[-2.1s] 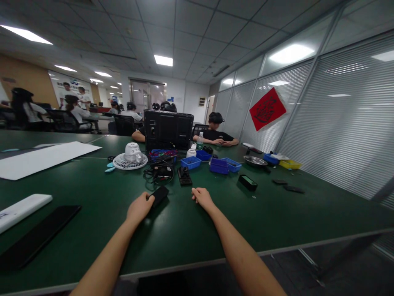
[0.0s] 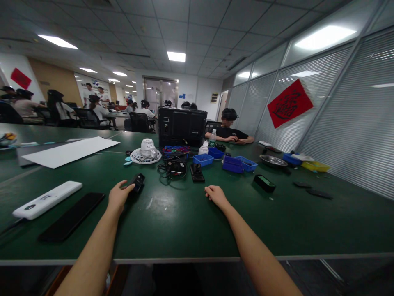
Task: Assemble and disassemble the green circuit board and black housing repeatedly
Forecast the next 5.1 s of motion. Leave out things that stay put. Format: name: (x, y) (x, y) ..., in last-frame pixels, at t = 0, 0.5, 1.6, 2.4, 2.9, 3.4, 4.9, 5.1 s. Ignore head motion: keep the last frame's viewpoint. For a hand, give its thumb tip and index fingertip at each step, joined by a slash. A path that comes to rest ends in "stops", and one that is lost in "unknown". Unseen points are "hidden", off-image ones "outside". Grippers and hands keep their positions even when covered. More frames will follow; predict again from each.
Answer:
black plastic housing: (137, 183) (132, 183) (171, 196) (140, 185) (143, 185) (141, 188) (177, 195) (177, 192)
left hand: (135, 184)/(127, 181) (134, 187)/(123, 178) (163, 194)/(166, 188) (135, 182)/(130, 186) (141, 186)/(130, 185) (147, 191)/(131, 187) (169, 200)/(173, 197) (168, 199)/(172, 198)
right hand: (206, 188)/(205, 194) (205, 188)/(206, 194) (182, 194)/(181, 187) (186, 190)/(185, 188) (186, 190)/(184, 189) (189, 188)/(187, 187) (189, 189)/(189, 186) (173, 196)/(178, 183)

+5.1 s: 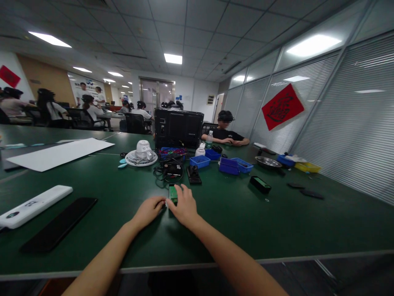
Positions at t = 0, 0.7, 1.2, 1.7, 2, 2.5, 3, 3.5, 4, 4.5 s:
black plastic housing: (173, 195) (209, 190) (223, 190) (228, 190) (227, 189) (230, 190) (233, 193) (237, 184) (221, 186) (215, 188)
green circuit board: (173, 192) (212, 188) hidden hidden hidden hidden hidden (237, 195) stops
right hand: (170, 200)/(175, 186) (210, 198)/(209, 187) (223, 191)/(225, 185) (230, 189)/(234, 186) (227, 190)/(230, 186) (238, 187)/(236, 191) (240, 186)/(240, 191) (236, 187)/(243, 189) (224, 192)/(226, 182) (213, 197)/(213, 190)

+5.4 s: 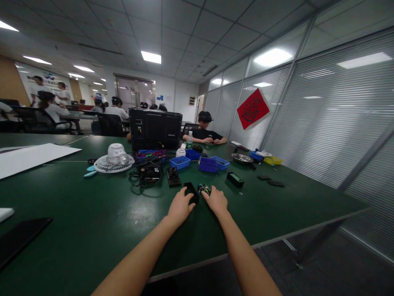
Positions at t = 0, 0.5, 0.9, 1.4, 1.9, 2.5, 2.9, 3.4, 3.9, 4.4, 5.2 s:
black plastic housing: (191, 192) (192, 194) (191, 193) (191, 196) (191, 194) (190, 195) (189, 190) (189, 194) (178, 193) (161, 196) (110, 199)
green circuit board: (205, 190) (203, 190) (195, 186) (194, 187) (194, 189) (191, 190) (190, 190) (189, 191) (179, 191) (161, 194) (109, 199)
left hand: (192, 205)/(193, 196) (193, 205)/(194, 205) (196, 204)/(197, 203) (195, 203)/(190, 187) (194, 204)/(192, 190) (192, 204)/(192, 192) (190, 203)/(189, 189) (185, 199)/(186, 189) (181, 199)/(178, 188) (165, 202)/(160, 191) (115, 204)/(102, 195)
right hand: (205, 192)/(211, 190) (203, 192)/(208, 189) (199, 187)/(199, 183) (196, 192)/(198, 185) (196, 194)/(197, 187) (193, 195)/(194, 187) (192, 196)/(192, 191) (189, 198)/(195, 186) (189, 196)/(189, 186) (194, 195)/(195, 187) (195, 196)/(194, 191)

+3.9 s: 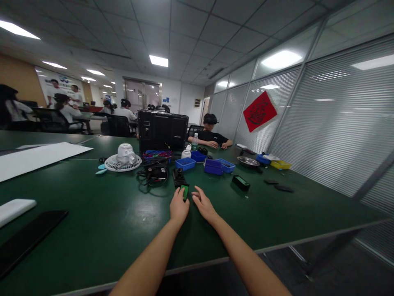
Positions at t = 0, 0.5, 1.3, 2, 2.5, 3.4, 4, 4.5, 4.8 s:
black plastic housing: (184, 193) (167, 195) (120, 196) (138, 201) (173, 203) (201, 195) (205, 192) (207, 191) (209, 191)
green circuit board: (185, 192) (168, 193) (120, 195) (138, 199) (174, 198) hidden hidden hidden hidden
left hand: (186, 200)/(184, 188) (171, 201)/(166, 190) (125, 201)/(113, 192) (142, 206)/(131, 191) (160, 212)/(165, 201) (160, 213)/(163, 207) stops
right hand: (195, 196)/(195, 186) (199, 196)/(200, 188) (200, 197)/(199, 192) (198, 198)/(196, 195) (185, 196)/(186, 190) (206, 191)/(204, 189) (210, 191)/(208, 189) (205, 194)/(213, 186) (208, 196)/(214, 191)

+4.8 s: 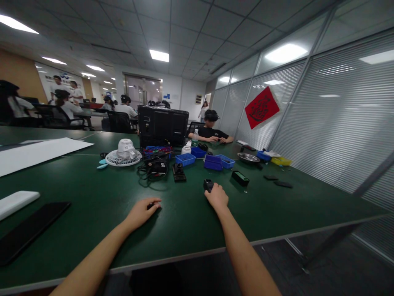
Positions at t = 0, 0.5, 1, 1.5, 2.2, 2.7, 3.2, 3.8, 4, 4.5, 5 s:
black plastic housing: (209, 186) (210, 188) (200, 187) (194, 191) (181, 193) (159, 199) (145, 194) (112, 190) (113, 190) (143, 194) (165, 193)
green circuit board: hidden hidden hidden (196, 188) (182, 191) (159, 194) (145, 192) (112, 189) (113, 189) (143, 192) (166, 192)
left hand: (159, 205)/(162, 201) (159, 205)/(161, 202) (159, 205)/(161, 202) (159, 205)/(162, 202) (159, 205)/(162, 201) (157, 199)/(158, 192) (146, 198)/(144, 186) (118, 192)/(102, 185) (121, 192)/(100, 186) (145, 195)/(138, 189) (153, 206)/(164, 198)
right hand: (207, 190)/(214, 186) (211, 183)/(218, 184) (201, 192)/(204, 184) (195, 188)/(199, 184) (178, 199)/(185, 187) (155, 212)/(163, 189) (160, 207)/(155, 188) (162, 200)/(159, 188) (163, 198)/(160, 189) (162, 197)/(160, 190) (164, 198)/(168, 186)

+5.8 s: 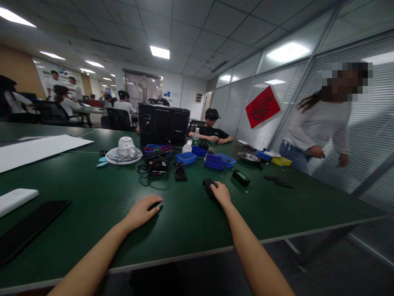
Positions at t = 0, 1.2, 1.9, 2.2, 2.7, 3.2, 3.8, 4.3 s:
black plastic housing: (209, 187) (218, 177) (189, 186) (187, 188) stops
green circuit board: hidden hidden (219, 187) (219, 187) (216, 184) (206, 187) (198, 191) (199, 195)
left hand: (158, 208)/(163, 200) (159, 208)/(163, 202) (159, 206)/(162, 201) (175, 202)/(176, 187) (184, 202)/(187, 195) (185, 203)/(188, 192) (187, 205)/(192, 195) (186, 204)/(190, 196)
right hand: (212, 184)/(214, 183) (215, 181)/(220, 172) (190, 193)/(191, 185) (187, 194)/(190, 186) (217, 185)/(221, 188) (209, 186)/(211, 187) (200, 192)/(203, 191) (199, 190)/(200, 189)

